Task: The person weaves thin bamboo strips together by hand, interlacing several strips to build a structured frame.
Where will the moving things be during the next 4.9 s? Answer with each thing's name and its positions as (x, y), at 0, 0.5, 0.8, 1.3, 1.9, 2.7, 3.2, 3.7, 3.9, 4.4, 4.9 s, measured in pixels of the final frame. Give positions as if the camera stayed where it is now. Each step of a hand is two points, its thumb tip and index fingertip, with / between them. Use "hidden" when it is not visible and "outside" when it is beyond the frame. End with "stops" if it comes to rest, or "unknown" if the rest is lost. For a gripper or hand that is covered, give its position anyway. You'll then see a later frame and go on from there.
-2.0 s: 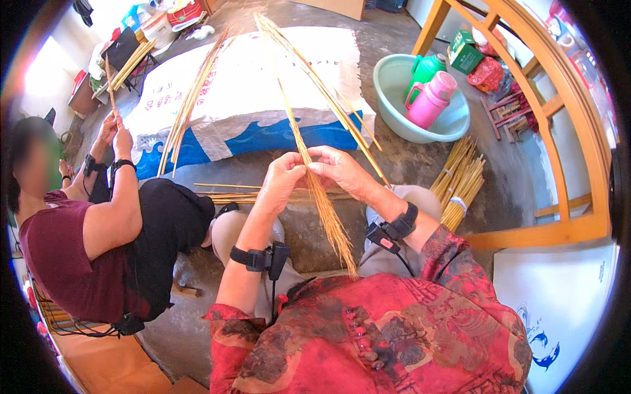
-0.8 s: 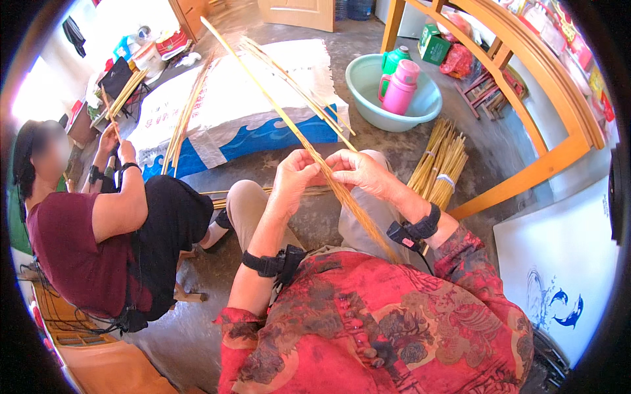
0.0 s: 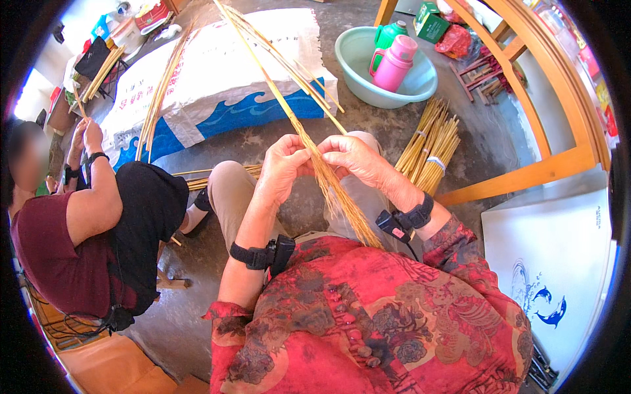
long straw stalk with a frayed tassel end: (301, 133) (296, 130) (292, 131) (288, 128) (289, 129) (297, 140) (315, 91) (279, 96) (272, 91) (263, 96) (257, 91)
left hand: (309, 149)/(309, 143) (307, 150)/(310, 140) (306, 153)/(310, 140) (298, 153)/(305, 141) (294, 149)/(301, 144) (296, 146)/(297, 145) (292, 135)/(300, 132) (273, 102)/(291, 107) (272, 98)/(284, 105) (264, 97)/(274, 100) (257, 85)/(268, 90)
right hand: (324, 158)/(316, 157) (317, 147)/(310, 143) (309, 148)/(302, 136) (308, 146)/(302, 137) (308, 143)/(302, 138) (296, 168)/(292, 150) (322, 114)/(307, 124) (286, 104)/(273, 132) (283, 102)/(272, 130) (284, 111)/(278, 116) (269, 104)/(268, 109)

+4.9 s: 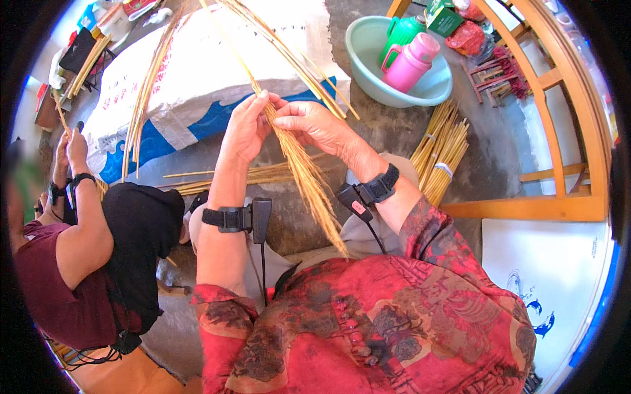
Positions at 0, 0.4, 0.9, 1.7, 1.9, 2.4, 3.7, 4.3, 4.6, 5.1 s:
long straw stalk with a frayed tassel end: (263, 98) (270, 84) (300, 108) (417, 36) (452, 37) (336, 96) (266, 103) (290, 114) (296, 119) (300, 127)
left hand: (263, 91)/(276, 96) (275, 88)/(286, 89) (296, 118)/(287, 115) (272, 105)/(271, 97) (278, 105)/(277, 100) (285, 106)/(284, 102) (260, 96)/(276, 95) (281, 107)/(290, 105) (283, 108)/(287, 108) (277, 108)/(280, 105)
right hand: (279, 118)/(276, 122) (294, 121)/(293, 127) (355, 91)/(346, 73) (397, 42)/(392, 42) (430, 44)/(416, 44) (312, 152)/(309, 151) (287, 153)/(283, 158) (298, 123)/(288, 134) (304, 118)/(288, 133) (301, 115)/(292, 123)

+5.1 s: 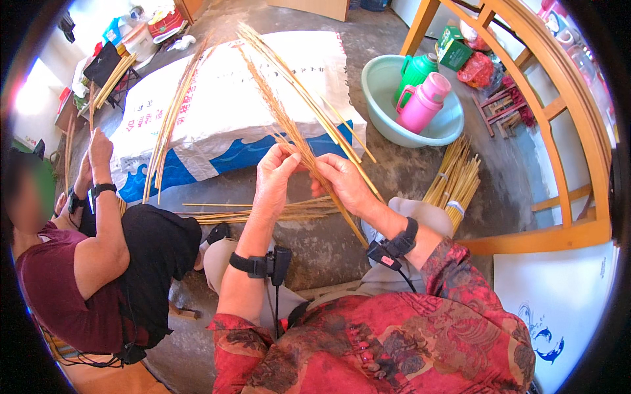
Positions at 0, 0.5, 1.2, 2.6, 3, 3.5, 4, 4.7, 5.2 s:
long straw stalk with a frayed tassel end: (317, 172) (314, 167) (352, 130) (271, 152) (220, 158) (269, 144) (291, 151) (283, 152) (295, 150)
left hand: (296, 154)/(299, 151) (304, 158)/(303, 156) (320, 173)/(322, 174) (255, 158)/(270, 146) (204, 144)/(224, 144) (262, 126)/(279, 137) (288, 135)/(299, 144) (281, 139)/(291, 144) (294, 138)/(301, 142)
right hand: (319, 161)/(311, 168) (312, 169)/(313, 170) (356, 126)/(354, 127) (336, 159)/(334, 167) (321, 177)/(319, 173) (305, 182)/(298, 181) (311, 187)/(304, 180) (310, 177)/(308, 175) (312, 179)/(313, 176)

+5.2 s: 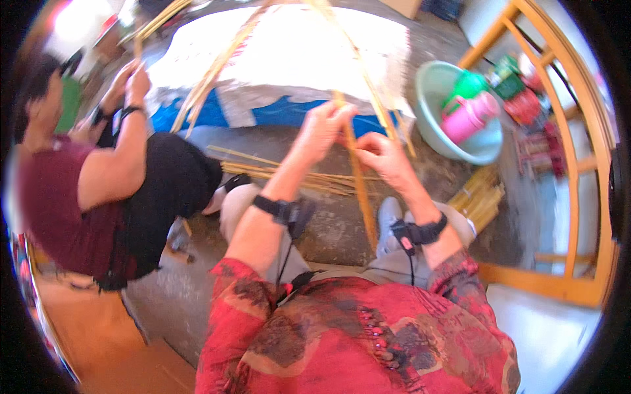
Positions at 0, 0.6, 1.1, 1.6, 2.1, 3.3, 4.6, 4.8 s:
long straw stalk with a frayed tassel end: (346, 120) (373, 113) (363, 115) (364, 111) (367, 114) (371, 115) (358, 118) (359, 117)
left hand: (350, 108)/(354, 115) (376, 128)/(370, 127) (369, 126)/(359, 127) (370, 127)/(359, 125) (373, 126)/(365, 125) (367, 140)/(366, 130) (353, 138)/(356, 126) (350, 139)/(355, 126)
right hand: (355, 153)/(355, 151) (368, 143)/(369, 142) (366, 141)/(365, 131) (365, 139)/(361, 132) (369, 139)/(365, 135) (370, 141)/(367, 136) (362, 134)/(358, 131) (361, 136)/(358, 132)

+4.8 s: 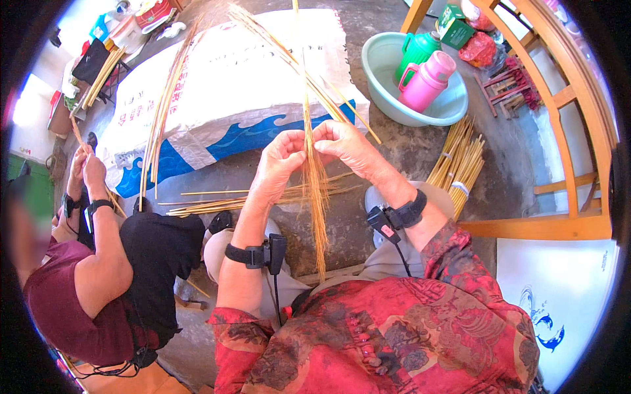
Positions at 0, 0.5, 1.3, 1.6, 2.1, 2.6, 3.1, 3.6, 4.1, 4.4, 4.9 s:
right hand: (315, 145)/(312, 142) (316, 143)/(313, 136) (315, 145)/(316, 138) (315, 146)/(315, 139) (315, 141)/(312, 135) (315, 140)/(310, 130) (319, 137)/(310, 128) (317, 138)/(307, 126) (316, 149)/(305, 131) stops

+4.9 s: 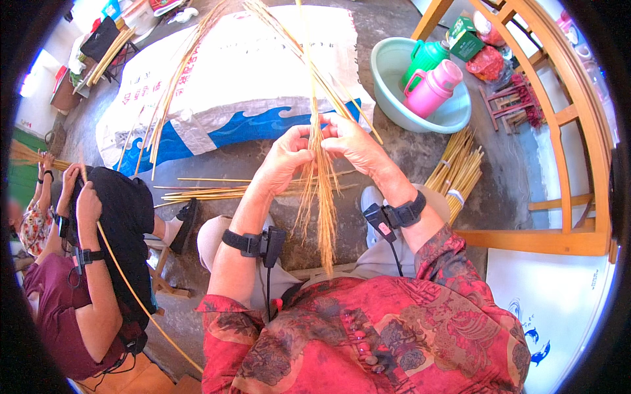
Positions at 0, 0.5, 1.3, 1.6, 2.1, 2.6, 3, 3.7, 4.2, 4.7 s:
long straw stalk with a frayed tassel end: (314, 113) (316, 110) (308, 116) (310, 113) (314, 112) (316, 109) (315, 103) (313, 104) (311, 100) (316, 102)
left hand: (319, 150)/(319, 130) (316, 147)/(316, 129) (315, 152)/(315, 135) (316, 152)/(317, 135) (320, 149)/(320, 132) (320, 145)/(321, 132) (309, 144)/(310, 143) (301, 133)/(309, 141) (301, 133)/(311, 139) (305, 135)/(315, 139)
right hand: (317, 144)/(310, 127) (318, 136)/(313, 118) (312, 143)/(311, 119) (314, 146)/(314, 119) (320, 146)/(318, 118) (319, 135)/(320, 106) (319, 131)/(318, 105) (309, 132)/(307, 113) stops

